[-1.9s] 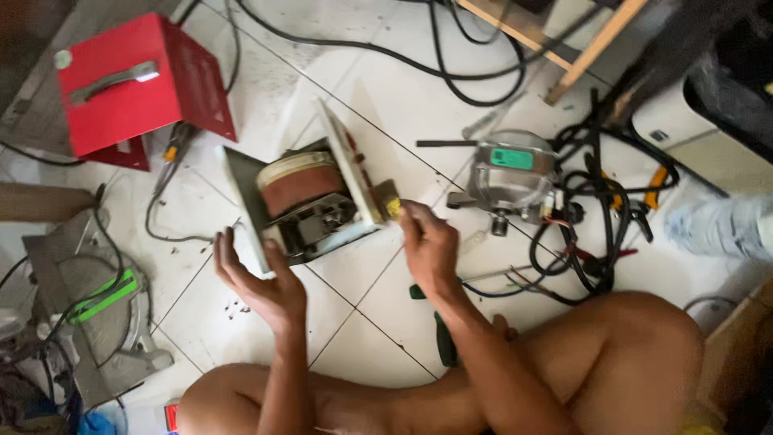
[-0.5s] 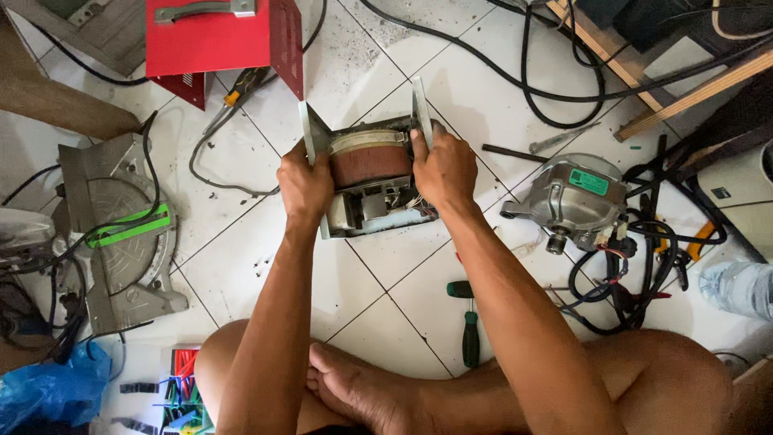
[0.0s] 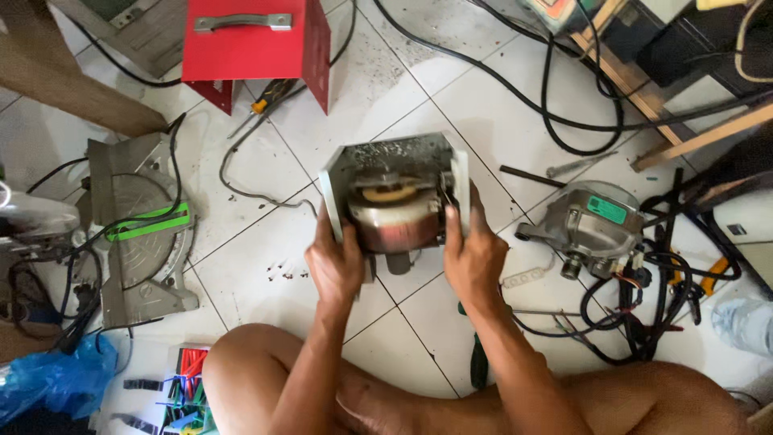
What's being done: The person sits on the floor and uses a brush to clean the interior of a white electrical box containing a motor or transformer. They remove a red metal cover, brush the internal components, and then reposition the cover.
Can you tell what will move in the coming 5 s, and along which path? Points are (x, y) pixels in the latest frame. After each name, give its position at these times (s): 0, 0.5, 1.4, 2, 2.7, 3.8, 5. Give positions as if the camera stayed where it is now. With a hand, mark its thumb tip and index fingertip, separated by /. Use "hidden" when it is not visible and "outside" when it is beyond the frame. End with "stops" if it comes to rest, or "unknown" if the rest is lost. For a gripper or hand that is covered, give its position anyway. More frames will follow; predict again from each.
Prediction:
white metal box with transformer: (395, 208) (399, 220) (405, 234) (403, 236) (402, 234) (407, 234) (423, 210)
left hand: (346, 223)/(326, 195) (346, 256)/(330, 230) (350, 270)/(337, 246) (354, 270)/(340, 242) (358, 268)/(340, 239) (355, 266)/(340, 239) (368, 176)/(366, 170)
right hand: (451, 209)/(469, 185) (458, 242)/(475, 219) (464, 268)/(485, 246) (389, 247)/(403, 212) (387, 240)/(399, 214) (389, 206)/(396, 205) (477, 166)/(483, 178)

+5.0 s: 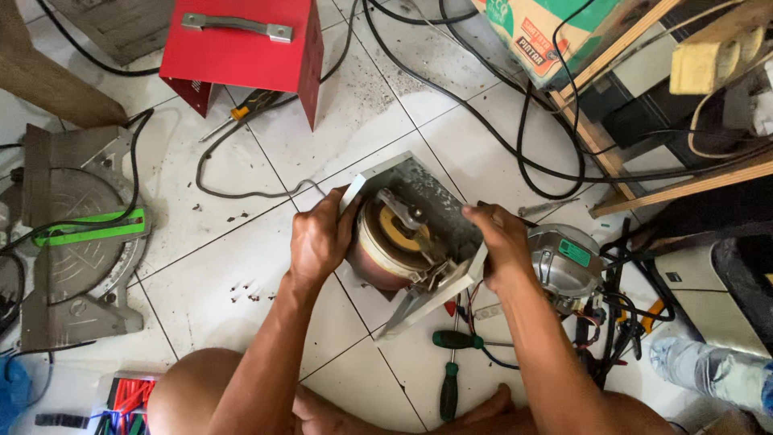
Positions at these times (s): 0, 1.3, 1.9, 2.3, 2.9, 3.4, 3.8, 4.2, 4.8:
white metal box with transformer: (408, 239) (406, 240) (412, 258) (420, 266) (416, 245) stops
left hand: (359, 201)/(357, 194) (430, 185)/(397, 173) (409, 304)/(312, 263) (383, 313)/(339, 248) (359, 277)/(338, 202) (363, 273)/(340, 193) (365, 266)/(339, 186) stops
right hand: (466, 202)/(470, 214) (396, 307)/(436, 267) (416, 323)/(457, 281) (393, 328)/(441, 302) (401, 329)/(432, 298) (478, 227)/(486, 178) (471, 240)/(463, 200) (467, 239)/(466, 229) (466, 238)/(464, 231)

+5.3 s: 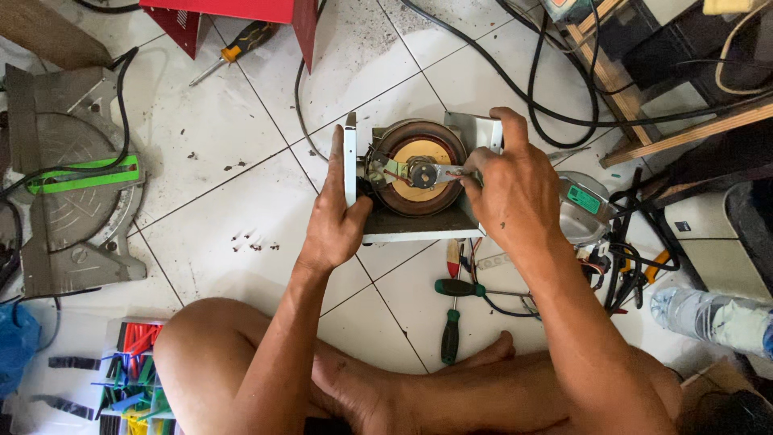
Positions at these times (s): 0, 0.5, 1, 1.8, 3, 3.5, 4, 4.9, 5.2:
white metal box with transformer: (420, 178) (421, 178) (421, 178) (420, 176) (420, 179) (418, 191) stops
left hand: (363, 205)/(338, 124) (363, 205)/(338, 124) (362, 204)/(339, 123) (364, 204)/(339, 123) (363, 204)/(338, 124) (365, 221)/(341, 143) (365, 229)/(340, 150) (386, 215)/(337, 159) (386, 215)/(338, 160)
right hand: (468, 182)/(470, 169) (466, 182)/(471, 169) (467, 180)/(469, 165) (467, 181)/(469, 168) (465, 181)/(465, 156) (430, 144)/(440, 136) stops

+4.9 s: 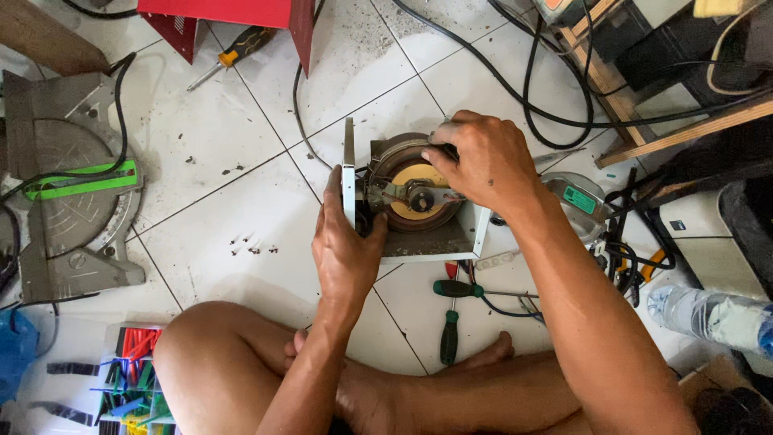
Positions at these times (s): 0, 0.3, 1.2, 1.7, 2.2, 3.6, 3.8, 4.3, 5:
white metal box with transformer: (415, 196) (415, 196) (414, 207) (415, 207) (415, 206) (415, 182) stops
left hand: (383, 217)/(334, 162) (384, 217)/(335, 163) (390, 235)/(341, 193) (418, 248)/(397, 226) (425, 234)/(413, 222) (362, 205)/(336, 163) stops
right hand: (426, 152)/(432, 143) (428, 151)/(432, 143) (429, 182)/(436, 178) (430, 182)/(434, 174) (431, 186)/(433, 175) (429, 138)/(433, 130) (430, 137)/(431, 131) (429, 128)/(433, 128) (422, 131)/(433, 128)

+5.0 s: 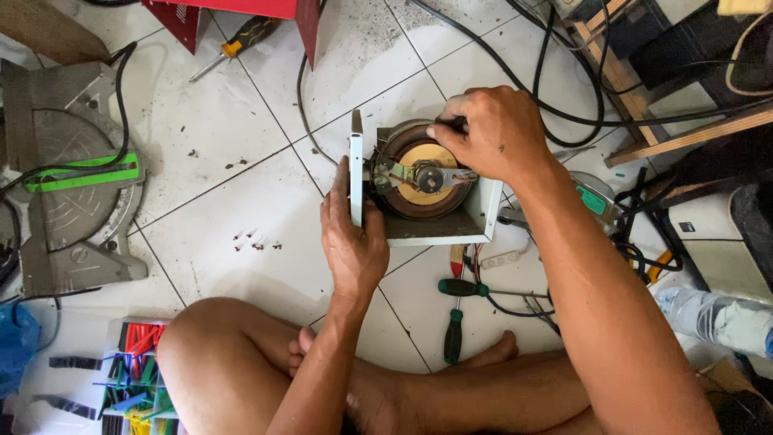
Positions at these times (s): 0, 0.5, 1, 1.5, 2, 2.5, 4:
left hand: (370, 203)/(342, 159) (385, 214)/(390, 151) (389, 203)/(390, 153) (384, 206)/(381, 136) (370, 188)/(381, 135) (374, 195)/(403, 161) (377, 199)/(400, 154)

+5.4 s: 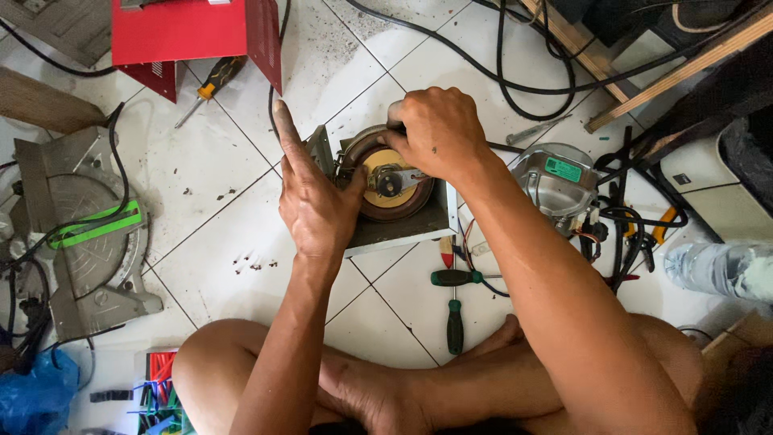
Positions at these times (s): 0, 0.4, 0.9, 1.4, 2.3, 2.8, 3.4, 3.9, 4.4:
small paintbrush with red-tipped handle: (446, 250) (446, 250) (446, 250) (446, 250) (446, 250) (446, 250) (446, 250) (446, 250) (474, 196)
left hand: (366, 170)/(272, 106) (366, 170)/(274, 104) (364, 171)/(274, 102) (365, 171)/(276, 102) (343, 225)/(309, 192) (343, 232)/(309, 192) (301, 155)/(306, 142) stops
right hand: (385, 135)/(393, 130) (384, 134)/(391, 131) (383, 133)/(391, 130) (384, 134)/(392, 130) (385, 135)/(395, 129) (385, 138)/(396, 133) (385, 136)/(396, 130) (473, 219)/(476, 222) (476, 225)/(478, 215)

